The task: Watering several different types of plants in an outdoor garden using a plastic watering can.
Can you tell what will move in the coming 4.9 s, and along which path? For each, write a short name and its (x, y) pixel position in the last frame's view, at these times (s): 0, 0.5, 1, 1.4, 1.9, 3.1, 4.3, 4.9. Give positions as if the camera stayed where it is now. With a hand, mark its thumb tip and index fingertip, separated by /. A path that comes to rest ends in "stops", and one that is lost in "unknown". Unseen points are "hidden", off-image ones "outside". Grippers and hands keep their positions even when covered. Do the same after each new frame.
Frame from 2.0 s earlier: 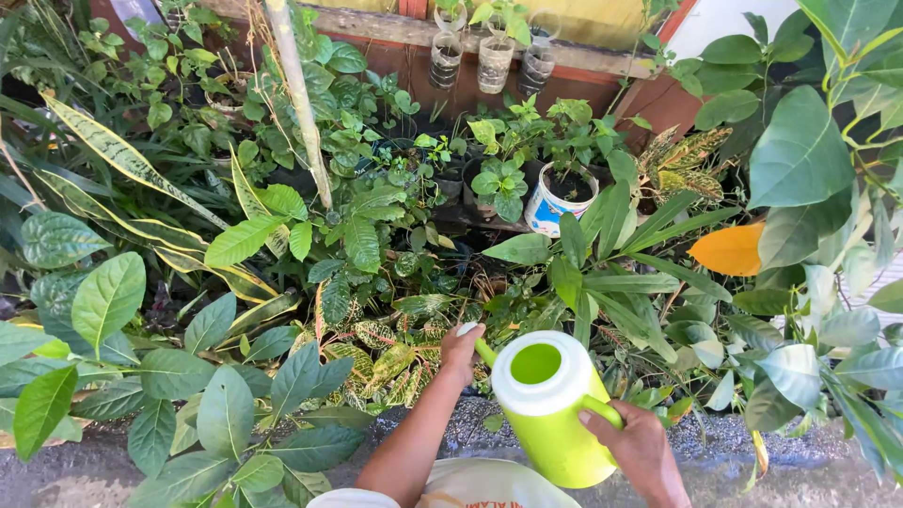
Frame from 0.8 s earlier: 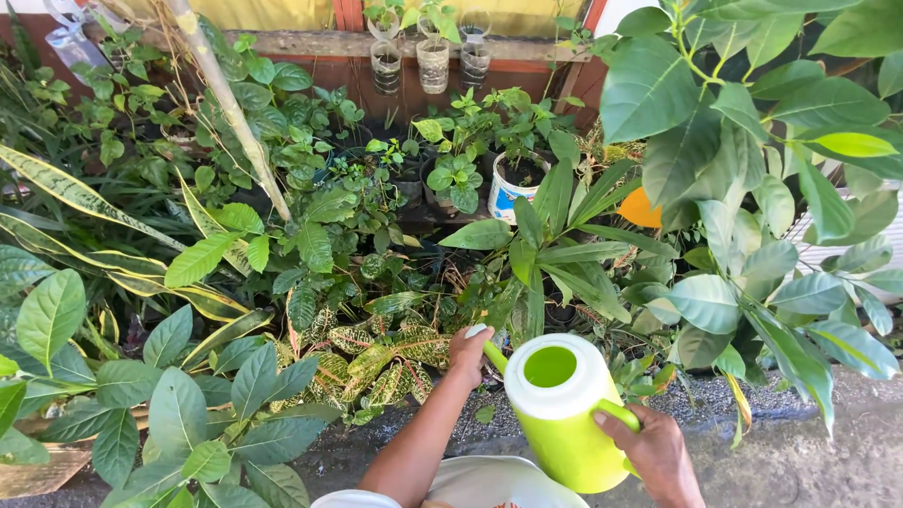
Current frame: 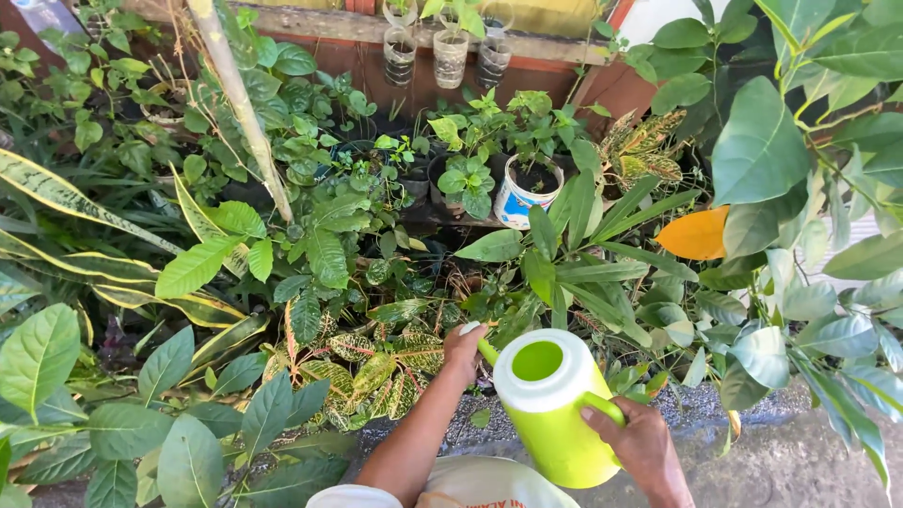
lime green watering can with white top: (555, 405) (592, 430) (613, 454) (597, 445) (561, 414) (617, 446) (576, 410) (611, 437)
left hand: (484, 325)/(479, 324) (515, 332)/(500, 326) (530, 353)/(515, 345) (514, 352)/(502, 346) (488, 333)/(481, 332) (534, 349)/(520, 342) (507, 323)/(499, 322) (533, 339)/(518, 331)
right hand: (588, 413)/(589, 417) (634, 452)/(632, 445) (659, 479)/(656, 471) (638, 463)/(644, 471) (593, 422)/(599, 431) (665, 466)/(665, 464) (611, 415)/(614, 423) (657, 458)/(654, 457)

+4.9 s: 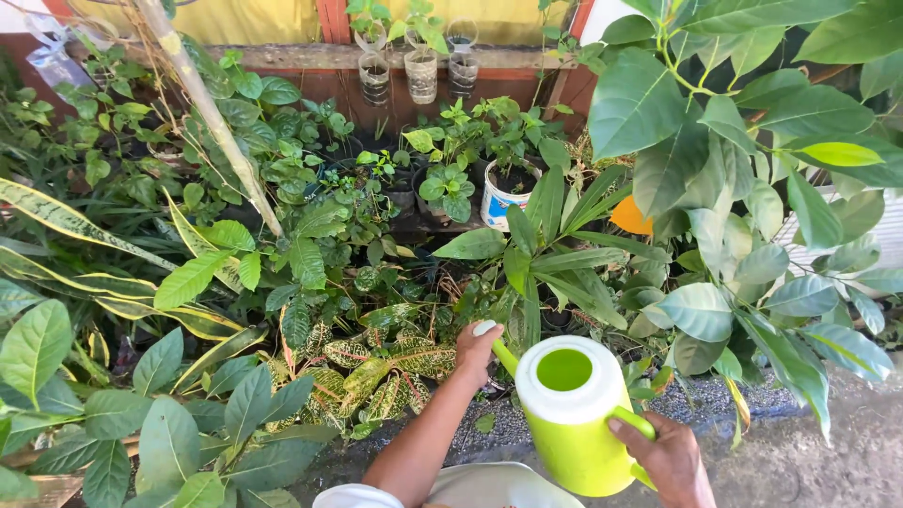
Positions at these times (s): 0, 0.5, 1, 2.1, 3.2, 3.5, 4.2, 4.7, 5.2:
lime green watering can with white top: (578, 412) (574, 420) (535, 399) (547, 402) (483, 378) (476, 373) (536, 395) (537, 402) (489, 385)
left hand: (501, 327)/(489, 322) (494, 337)/(484, 333) (461, 330)/(458, 330) (466, 324)/(455, 321) (416, 323)/(415, 324) (409, 317)/(405, 318) (454, 325)/(444, 324) (453, 334)/(448, 333) (414, 331)/(412, 333)
right hand: (616, 425)/(617, 426) (613, 433)/(620, 433) (558, 401)/(568, 407) (581, 410)/(584, 413) (487, 372)/(501, 379) (487, 369)/(496, 375) (568, 401)/(573, 400) (568, 407)/(574, 410) (494, 382)/(508, 390)

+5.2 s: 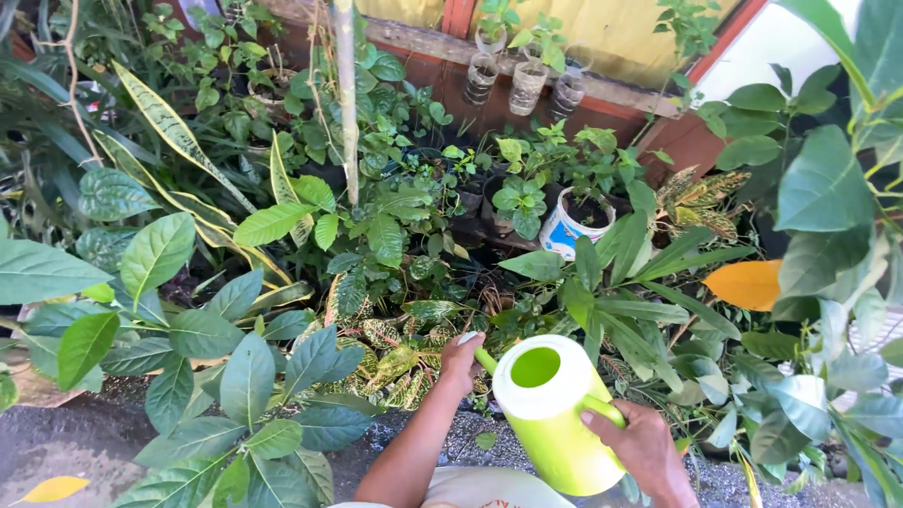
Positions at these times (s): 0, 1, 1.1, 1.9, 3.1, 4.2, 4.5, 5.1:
lime green watering can with white top: (557, 411) (573, 418) (581, 425) (566, 421) (529, 408) (522, 403) (490, 378) (497, 370)
left hand: (482, 335)/(476, 335) (496, 330)/(481, 325) (501, 336)/(483, 330) (482, 342)/(474, 340) (444, 336)/(425, 332) (442, 339)/(423, 335) (417, 322)/(403, 320) (417, 312)/(398, 311)
right hand: (584, 414)/(590, 424) (615, 432)/(610, 432) (622, 438)/(620, 442) (602, 431)/(603, 432) (566, 422)/(566, 421) (554, 414)/(558, 417) (512, 380)/(516, 378) (528, 377)/(529, 376)

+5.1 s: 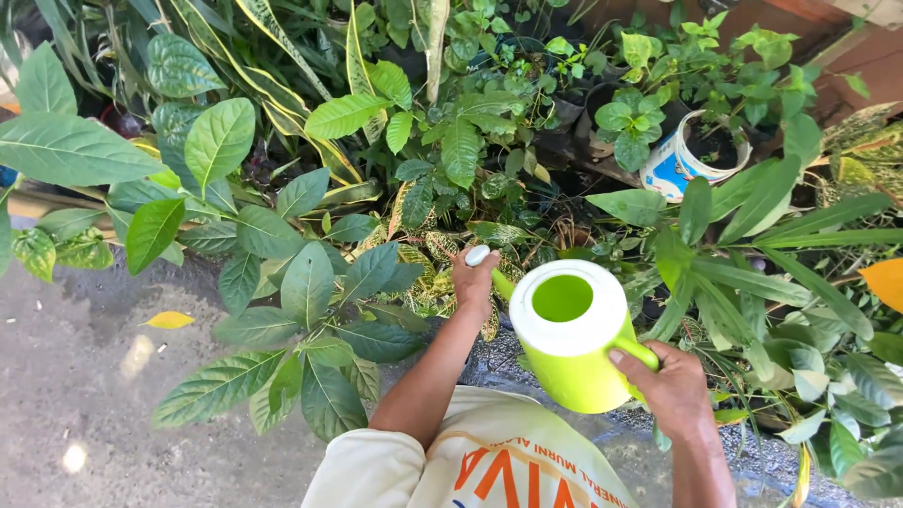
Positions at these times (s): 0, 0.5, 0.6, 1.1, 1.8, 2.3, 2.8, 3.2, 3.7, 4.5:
lime green watering can with white top: (576, 336) (643, 403) (652, 412) (641, 388) (586, 315) (628, 360) (713, 463) outside (724, 482) (621, 308)
left hand: (496, 254)/(475, 249) (565, 292)/(539, 277) (575, 298)/(549, 281) (572, 277)/(549, 262) (524, 232)/(508, 224) (566, 255)/(544, 241) (656, 323)/(629, 297) (684, 374)/(653, 337) (667, 336)/(642, 309) (570, 211)/(556, 209)
right hand: (615, 356)/(615, 353) (699, 440)/(693, 434) (708, 452)/(703, 449) (695, 424)/(689, 421) (621, 328)/(621, 327) (675, 390)/(673, 392) outside outside outside (652, 316)/(654, 331)

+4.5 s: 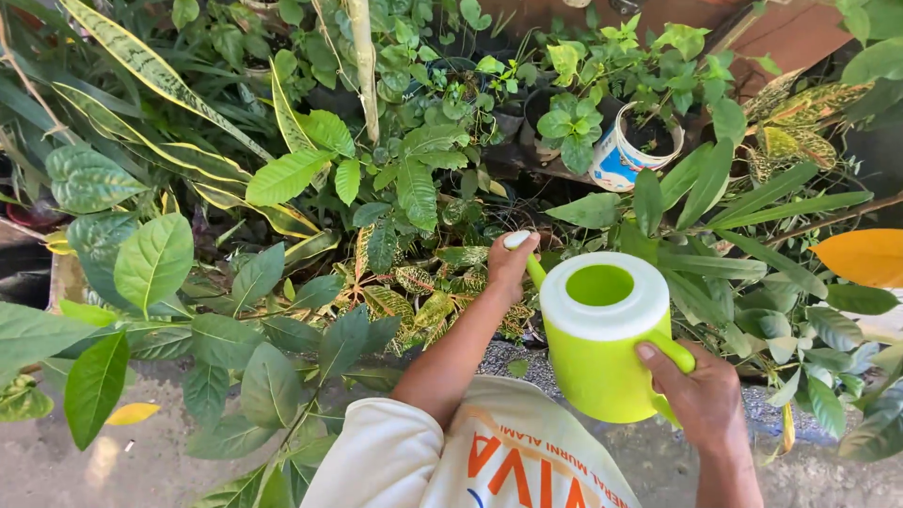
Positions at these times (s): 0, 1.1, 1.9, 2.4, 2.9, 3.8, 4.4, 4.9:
lime green watering can with white top: (608, 336) (702, 448) (647, 382) (605, 343) (643, 380) (697, 424) (624, 365) (616, 357)
left hand: (537, 237)/(521, 234) (636, 313)/(607, 292) (580, 267)/(564, 260) (536, 246)/(523, 244) (574, 269)/(552, 259) (627, 301)/(603, 288) (553, 262)/(536, 257) (547, 256)/(527, 250)
right hand: (644, 352)/(647, 363) (764, 495)/(755, 506) (696, 412)/(695, 422) (645, 357)/(643, 363) (694, 410)/(689, 417) (753, 464)/(747, 472) (669, 388)/(668, 397) (661, 378)/(659, 379)

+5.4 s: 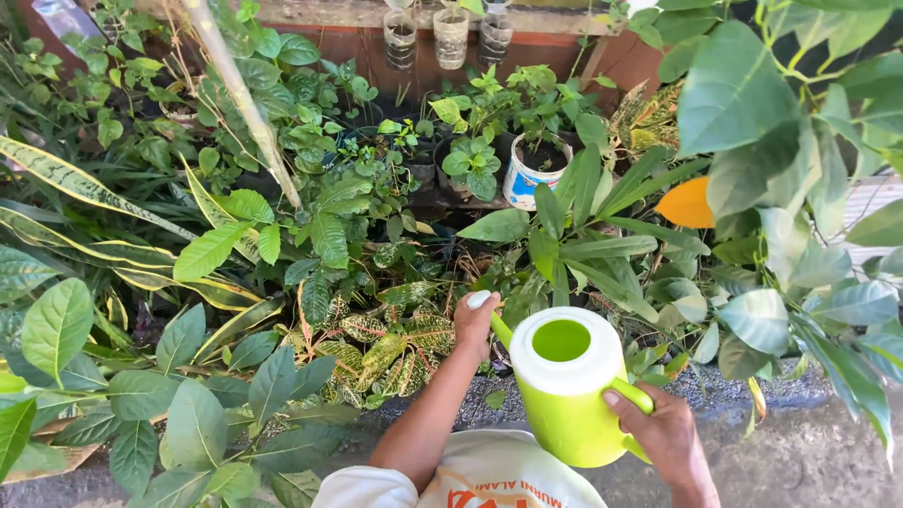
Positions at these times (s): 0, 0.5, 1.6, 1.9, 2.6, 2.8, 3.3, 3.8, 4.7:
lime green watering can with white top: (573, 384) (602, 401) (498, 340) (508, 344) (576, 386) (581, 386) (537, 365) (482, 343) (556, 373)
left hand: (498, 296)/(484, 293) (523, 306)/(505, 300) (433, 279)/(426, 282) (438, 280)/(429, 281) (494, 299)/(479, 296) (498, 299)/(484, 296) (460, 292)/(453, 293) (417, 284)/(413, 288) (478, 293)/(466, 290)
right hand: (611, 397)/(611, 406) (644, 419)/(644, 427) (510, 336)/(521, 343) (526, 344)/(531, 350) (615, 397)/(616, 405) (620, 398)/(619, 403) (564, 370)/(569, 370) (487, 338)/(500, 349) (590, 383)/(597, 387)

